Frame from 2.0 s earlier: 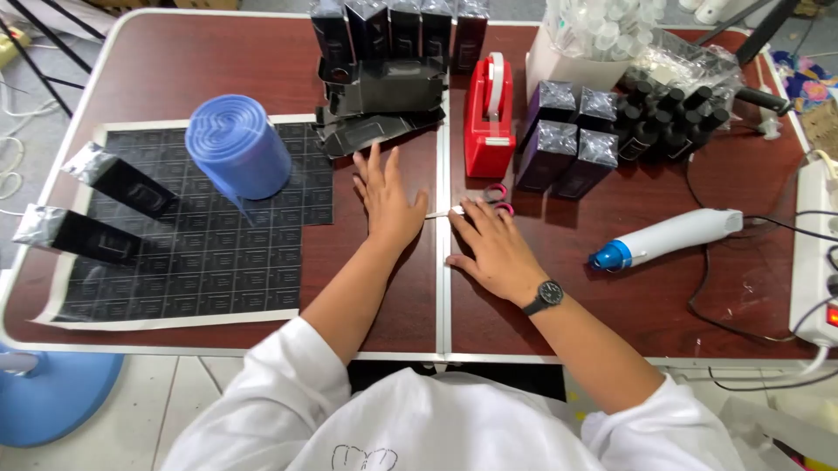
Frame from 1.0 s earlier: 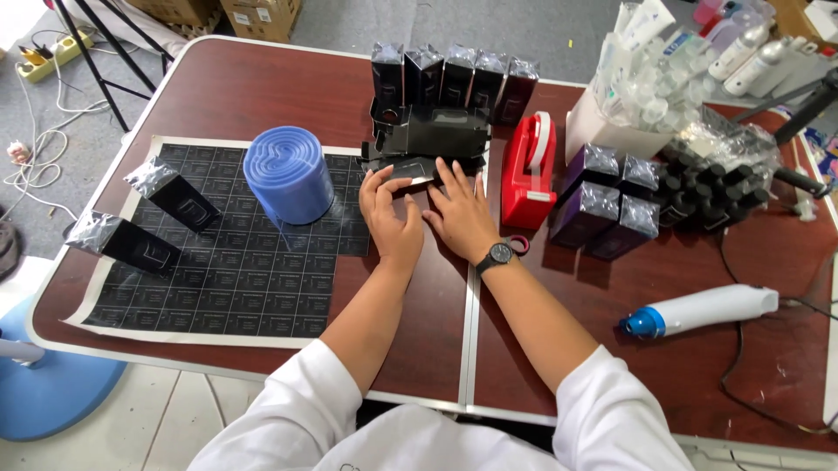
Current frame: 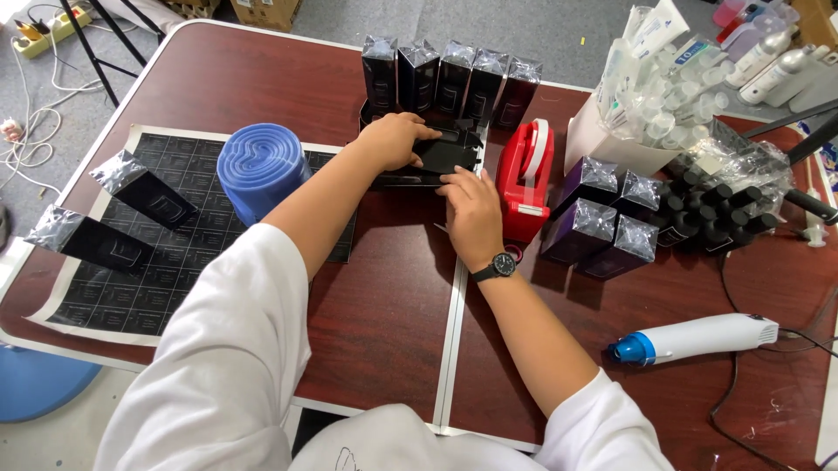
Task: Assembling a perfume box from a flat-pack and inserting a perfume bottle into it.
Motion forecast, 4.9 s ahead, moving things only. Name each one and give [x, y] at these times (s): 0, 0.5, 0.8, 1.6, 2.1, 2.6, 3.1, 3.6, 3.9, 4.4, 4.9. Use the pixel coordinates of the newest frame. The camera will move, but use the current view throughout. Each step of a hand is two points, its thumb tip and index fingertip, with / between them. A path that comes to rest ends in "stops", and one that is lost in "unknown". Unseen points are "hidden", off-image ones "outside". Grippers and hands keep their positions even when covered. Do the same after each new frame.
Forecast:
black perfume box: [426, 153] [416, 165] [431, 148] [430, 201] [414, 197] [413, 189] [421, 189] [441, 196] [445, 195] [443, 189] [416, 189]
stack of flat black box blanks: [416, 170] [385, 158] stops
left hand: [420, 163]/[434, 135] [387, 54]/[396, 36] [364, 126]/[413, 108] [451, 200]/[451, 186] [376, 177]/[450, 183] [399, 186]/[441, 178] [422, 197]/[415, 181] [453, 224]/[420, 176] [448, 216]/[426, 173] [436, 212]/[434, 185] [393, 191]/[411, 172]
right hand: [447, 190]/[439, 193] [488, 184]/[472, 179] [473, 189]/[475, 178] [431, 250]/[464, 215] [448, 247]/[459, 224] [448, 241]/[458, 232] [483, 240]/[464, 228] [452, 238]/[469, 227] [462, 241]/[475, 227] [459, 239]/[482, 211] [445, 247]/[456, 218]

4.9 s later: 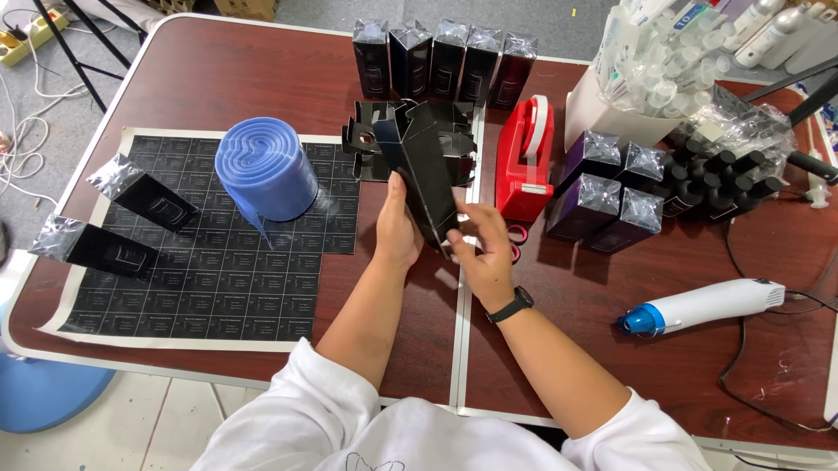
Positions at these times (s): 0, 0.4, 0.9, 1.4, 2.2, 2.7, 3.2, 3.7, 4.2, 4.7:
black perfume box: [419, 174] [443, 178] [455, 181] [457, 188] [479, 238] [465, 235] [470, 223] [473, 212] [466, 205] [467, 201]
left hand: [396, 178]/[412, 158] [439, 198]/[427, 161] [468, 214]/[444, 170] [444, 195]/[442, 184] [445, 211]/[449, 213] [475, 246]/[468, 220] [477, 249]/[473, 199] [484, 237]/[475, 185] [484, 223]/[474, 172] [476, 217]/[465, 170]
right hand: [452, 231]/[462, 201] [458, 226]/[483, 191] [467, 221]/[485, 185] [463, 244]/[504, 216] [536, 206]/[538, 201] [530, 208]/[519, 188] [516, 221]/[535, 209] [535, 208]/[528, 205] [497, 217]/[519, 189] [485, 222]/[508, 210]

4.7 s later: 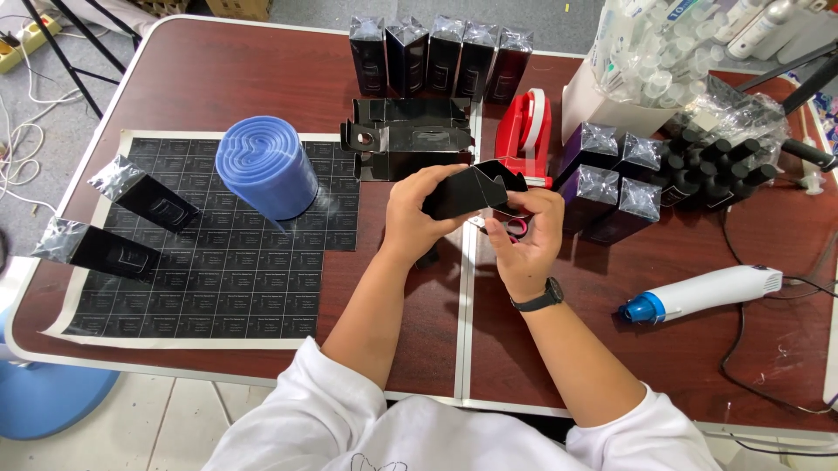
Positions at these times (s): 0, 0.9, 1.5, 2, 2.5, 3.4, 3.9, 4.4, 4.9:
black perfume box: [469, 195] [472, 196] [474, 193] [470, 194] [469, 201] [459, 220] [473, 211] [468, 227] [463, 235]
left hand: [478, 210]/[466, 164] [477, 218]/[469, 169] [468, 217]/[469, 168] [468, 215]/[463, 164] [479, 228]/[466, 170] [467, 249]/[464, 194] [463, 232]/[467, 182] [470, 231]/[465, 158] [480, 235]/[482, 181]
right hand: [487, 214]/[509, 202] [486, 206]/[487, 198] [489, 199]/[506, 187] [543, 197]/[518, 191] [487, 224]/[515, 196] [467, 238]/[478, 218] [495, 218]/[518, 212] [521, 199]/[526, 202] [516, 212]/[509, 216]

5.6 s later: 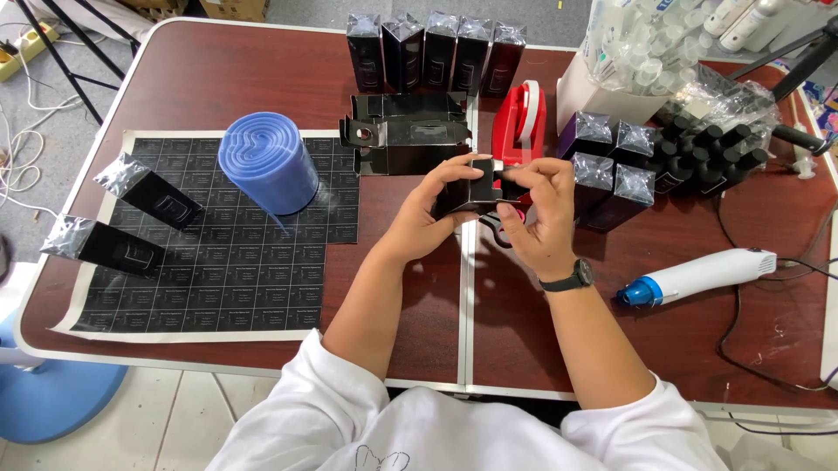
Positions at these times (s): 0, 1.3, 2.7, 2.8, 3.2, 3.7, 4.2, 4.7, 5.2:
black perfume box: [471, 194] [463, 194] [454, 200] [454, 200] [452, 200] [456, 200] [457, 199] [453, 193] [453, 187]
left hand: [483, 212]/[483, 174] [474, 213]/[481, 190] [470, 219]/[479, 203] [470, 219]/[477, 203] [468, 218]/[476, 200] [471, 218]/[480, 198] [470, 217]/[479, 196] [473, 215]/[476, 192] [466, 209]/[464, 187]
right hand: [500, 201]/[507, 174] [495, 187]/[497, 195] [484, 197]/[488, 199] [481, 197]/[486, 197] [479, 194]/[476, 193] [486, 195]/[482, 203] [481, 195]/[480, 197] [490, 190]/[483, 189] [480, 198]/[488, 175]

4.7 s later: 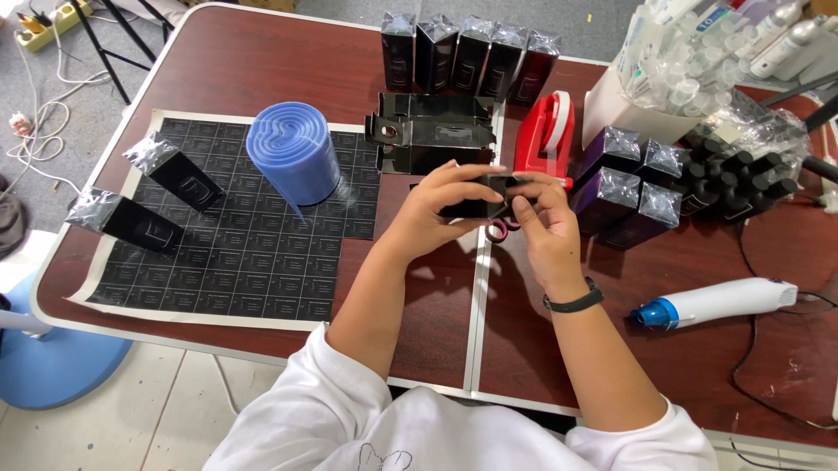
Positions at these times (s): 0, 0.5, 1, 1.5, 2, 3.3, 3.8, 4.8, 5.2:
black perfume box: [477, 199] [479, 193] [479, 194] [478, 195] [477, 202] [462, 218] [462, 219] [469, 212] [458, 239]
left hand: [495, 222]/[501, 200] [490, 216]/[490, 193] [489, 218]/[491, 194] [489, 218]/[491, 197] [493, 226]/[498, 192] [477, 243]/[487, 203] [479, 242]/[488, 204] [477, 231]/[483, 188] [474, 224]/[488, 190]
right hand: [514, 198]/[507, 197] [505, 206]/[515, 184] [506, 205]/[504, 191] [505, 206]/[501, 197] [501, 210]/[503, 188] [497, 210]/[495, 206] [502, 213]/[492, 211] [519, 219]/[538, 191] [509, 225]/[517, 207]

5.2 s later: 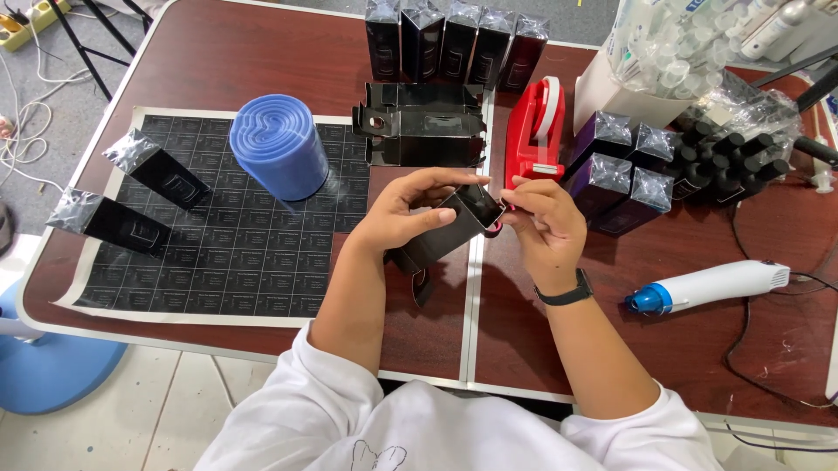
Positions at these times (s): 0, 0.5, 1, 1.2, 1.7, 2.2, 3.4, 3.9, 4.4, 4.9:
black perfume box: [448, 228] [459, 209] [457, 206] [457, 206] [457, 206] [456, 204] [454, 202] [456, 206] [451, 210] [453, 213]
left hand: [462, 212]/[476, 177] [466, 228]/[479, 183] [472, 232]/[482, 197] [475, 232]/[484, 199] [473, 230]/[483, 199] [475, 229]/[482, 198] [474, 231]/[472, 190] [470, 237]/[473, 178] [469, 226]/[470, 174] [474, 229]/[472, 186]
right hand: [499, 211]/[506, 194] [512, 203]/[507, 185] [500, 198]/[504, 193] [494, 199]/[500, 194] [489, 198]/[494, 191] [494, 194]/[497, 183] [485, 212]/[490, 187] [478, 223]/[490, 182] [472, 228]/[486, 192] [472, 231]/[492, 200]

